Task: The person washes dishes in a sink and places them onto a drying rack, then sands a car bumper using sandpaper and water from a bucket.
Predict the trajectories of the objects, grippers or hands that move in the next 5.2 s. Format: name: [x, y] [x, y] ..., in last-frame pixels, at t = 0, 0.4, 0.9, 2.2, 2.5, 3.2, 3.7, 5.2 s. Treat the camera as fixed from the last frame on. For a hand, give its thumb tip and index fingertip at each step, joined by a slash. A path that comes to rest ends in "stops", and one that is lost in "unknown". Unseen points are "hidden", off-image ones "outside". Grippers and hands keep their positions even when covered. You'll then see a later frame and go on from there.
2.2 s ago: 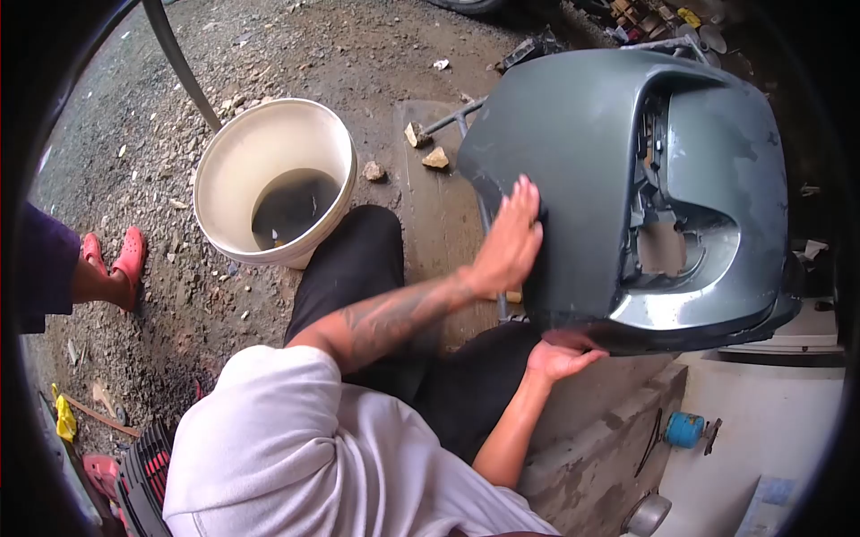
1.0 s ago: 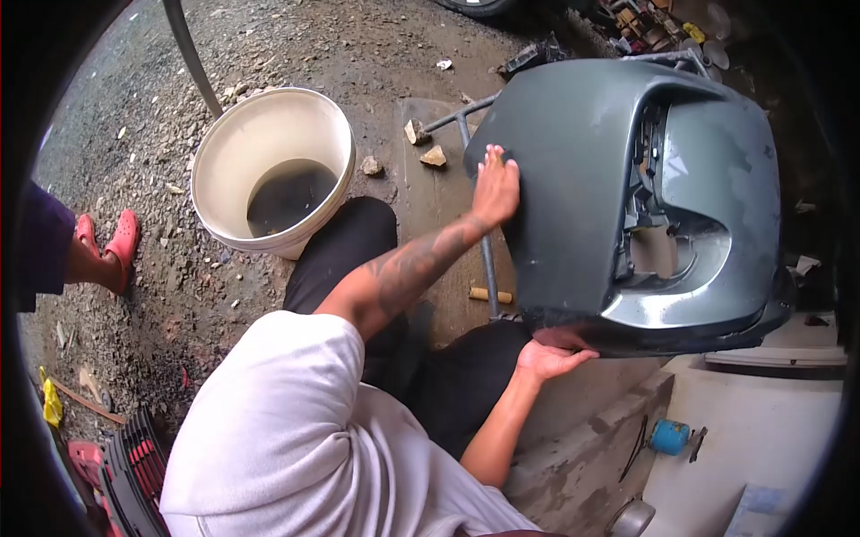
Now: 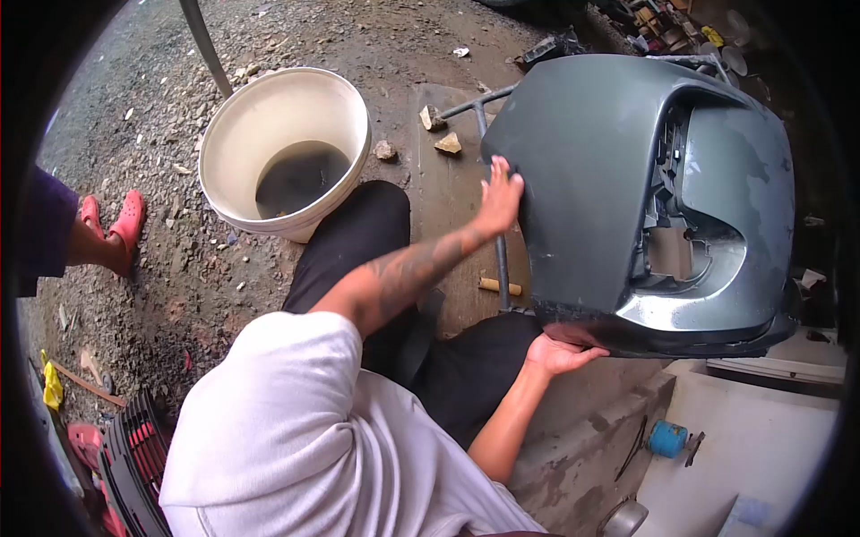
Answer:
black sandpaper with yellow backing pad: [512, 175] [514, 195] [530, 231] [524, 202] [524, 203] [525, 223] [554, 267] [549, 186]
left hand: [517, 177]/[500, 155] [519, 209]/[509, 178] [532, 260]/[529, 217] [528, 217]/[512, 180] [529, 231]/[520, 194] [526, 247]/[517, 205] [545, 301]/[555, 254] [557, 210]/[546, 171]
right hand: [612, 353]/[602, 320] [615, 354]/[586, 335] [612, 352]/[599, 322] [616, 354]/[592, 334] [613, 354]/[601, 324] [611, 353]/[593, 329] [614, 349]/[600, 324] [609, 353]/[603, 324]

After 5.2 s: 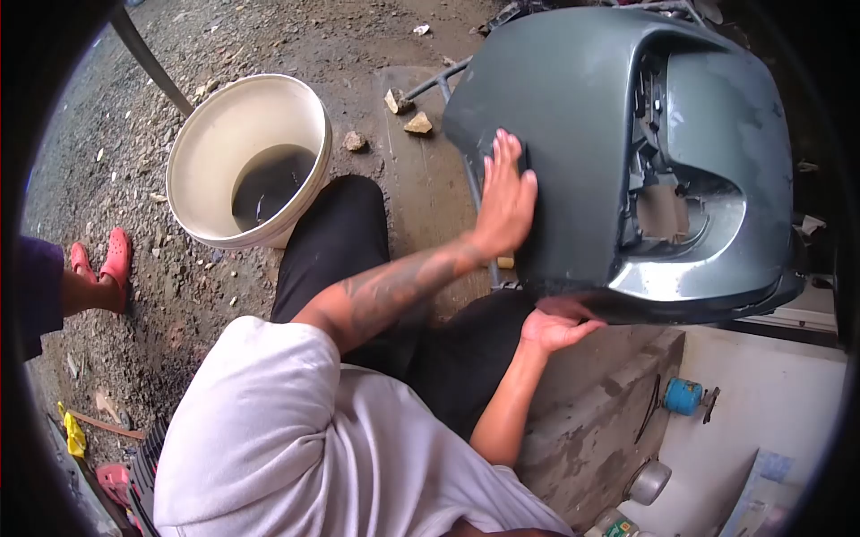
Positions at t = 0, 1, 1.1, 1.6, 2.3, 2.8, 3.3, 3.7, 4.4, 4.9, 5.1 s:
black sandpaper with yellow backing pad: [520, 156] [519, 147] [551, 207] [525, 131] [529, 126] [536, 131] [556, 160] [510, 134] [537, 187] [560, 281] [551, 202]
left hand: [531, 180]/[515, 140] [531, 171]/[513, 133] [550, 243]/[544, 189] [537, 153]/[515, 117] [535, 145]/[519, 108] [541, 155]/[524, 112] [553, 189]/[549, 139] [519, 153]/[502, 120] [537, 220]/[534, 168] [545, 315]/[562, 264] [550, 235]/[543, 182]

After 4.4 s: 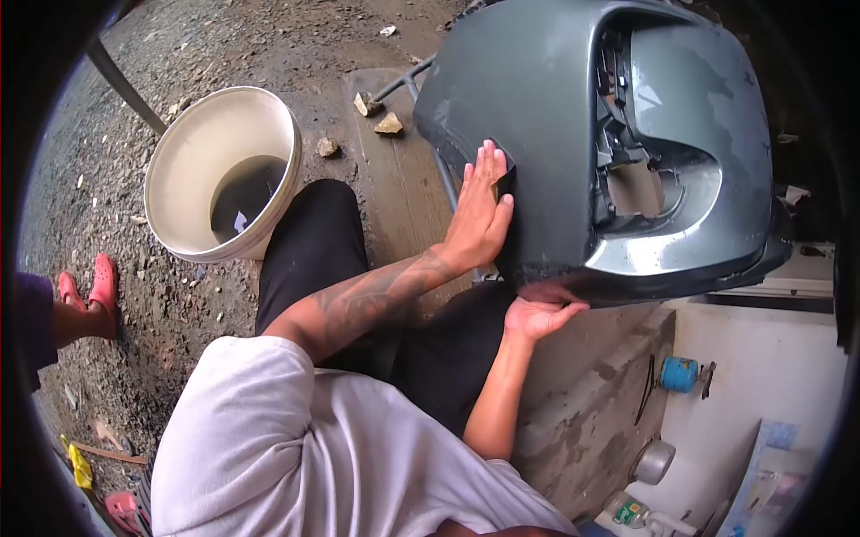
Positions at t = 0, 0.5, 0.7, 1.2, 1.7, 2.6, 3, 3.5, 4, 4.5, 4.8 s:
black sandpaper with yellow backing pad: [505, 175] [537, 266] [520, 188] [542, 234] [557, 198] [555, 204] [536, 123] [512, 79] [553, 168] [162, 169] [156, 183]
left hand: [508, 207]/[500, 155] [524, 302]/[537, 249] [522, 221]/[510, 168] [530, 269]/[539, 212] [546, 231]/[554, 170] [546, 230]/[553, 171] [544, 151]/[522, 98] [520, 90]/[500, 53] [550, 199]/[552, 142] [162, 179]/[167, 183] [154, 192]/[162, 194]
right hand: [588, 310]/[574, 277] [594, 306]/[573, 281] [589, 309]/[571, 278] [590, 304]/[579, 266] [589, 308]/[567, 286] [589, 305]/[576, 275] [593, 308]/[566, 286] [586, 310]/[574, 271] [594, 304]/[574, 281] [421, 319]/[415, 297] [221, 189]/[223, 178]

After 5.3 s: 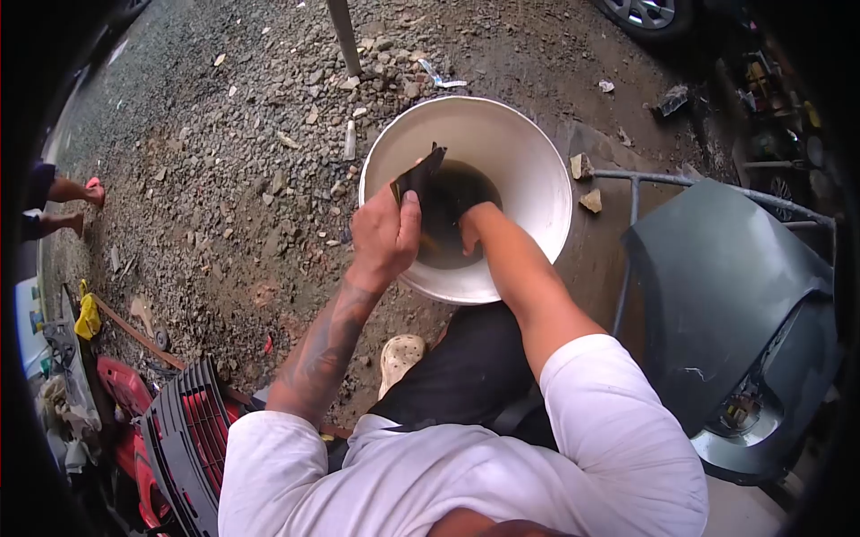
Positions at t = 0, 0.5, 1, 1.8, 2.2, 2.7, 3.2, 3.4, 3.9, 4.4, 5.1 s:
black sandpaper with yellow backing pad: [419, 175] [421, 177] [422, 175] [411, 175] [416, 179] [418, 179] [423, 183] [412, 175] [460, 214] [612, 369] [663, 376]
dark wet cloth: [447, 208] [460, 231] [472, 255] [767, 287] [693, 241] [678, 316] [637, 295] [632, 201] [527, 199] [432, 205] [432, 205]
left hand: [410, 191]/[414, 179] [413, 194]/[414, 176] [418, 192]/[414, 185] [404, 187]/[396, 178] [410, 188]/[400, 181] [411, 190]/[399, 178] [418, 196]/[411, 179] [404, 189]/[398, 174] [442, 248]/[441, 219] [605, 369]/[610, 361] [636, 318]/[649, 325]
right hand: [471, 253]/[467, 238] [444, 233]/[450, 218] [465, 275]/[466, 260] [793, 319]/[800, 284] [712, 247]/[709, 242] [700, 364]/[700, 359] [656, 325]/[655, 325] [690, 243]/[674, 227] [540, 263]/[540, 237] [633, 383]/[632, 355] [659, 362]/[677, 354]

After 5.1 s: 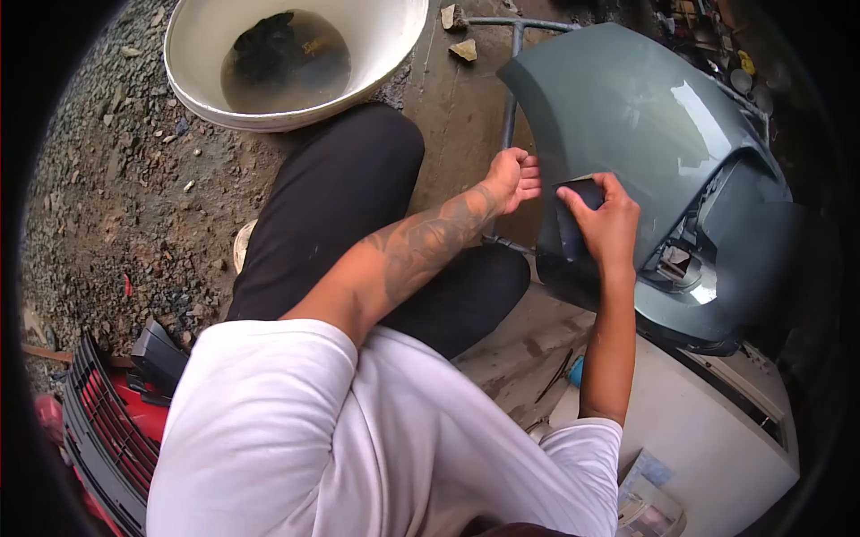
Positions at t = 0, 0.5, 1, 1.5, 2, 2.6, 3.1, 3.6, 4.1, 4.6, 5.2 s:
black sandpaper with yellow backing pad: [578, 208] [554, 174] [538, 144] [531, 133] [528, 130] [554, 131] [618, 172] [564, 198] [552, 195] [543, 196] [539, 174]
left hand: [528, 150]/[547, 161] [522, 146]/[542, 153] [518, 146]/[540, 153] [524, 145]/[543, 153] [522, 141]/[538, 150] [525, 135]/[539, 145] [523, 126]/[537, 136] [520, 118]/[531, 122] [519, 137]/[538, 150] stops
right hand: [570, 189]/[592, 181] [549, 169]/[566, 169] [535, 143]/[547, 144] [530, 133]/[540, 131] [530, 125]/[539, 126] [549, 120]/[561, 129] [626, 153]/[630, 155] [561, 186]/[587, 161] [548, 186]/[559, 182] [541, 187]/[547, 185] [543, 175]/[546, 169]

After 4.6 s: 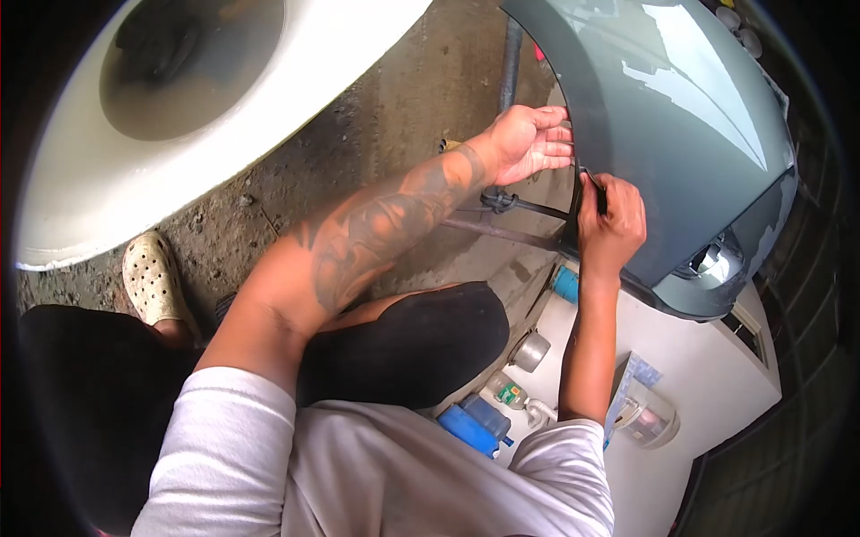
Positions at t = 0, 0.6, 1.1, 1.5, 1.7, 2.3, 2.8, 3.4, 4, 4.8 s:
black sandpaper with yellow backing pad: [594, 192] [588, 161] [594, 187] [593, 196] [588, 165] [593, 152] [595, 133] [573, 81] [591, 99] [582, 87]
left hand: [562, 110]/[580, 120] [561, 108]/[573, 114] [554, 93]/[576, 120] [563, 100]/[582, 124] [563, 105]/[578, 121] [561, 84]/[571, 89] [561, 80]/[569, 85] [557, 75]/[572, 79] [531, 31]/[553, 39] [526, 32]/[541, 32]
right hand: [589, 178]/[600, 180] [590, 160]/[598, 158] [593, 180]/[599, 181] [592, 186]/[598, 186] [592, 162]/[597, 161] [595, 150]/[603, 151] [600, 132]/[607, 130] [581, 85]/[585, 84] [591, 96]/[599, 96] [582, 88]/[590, 82]

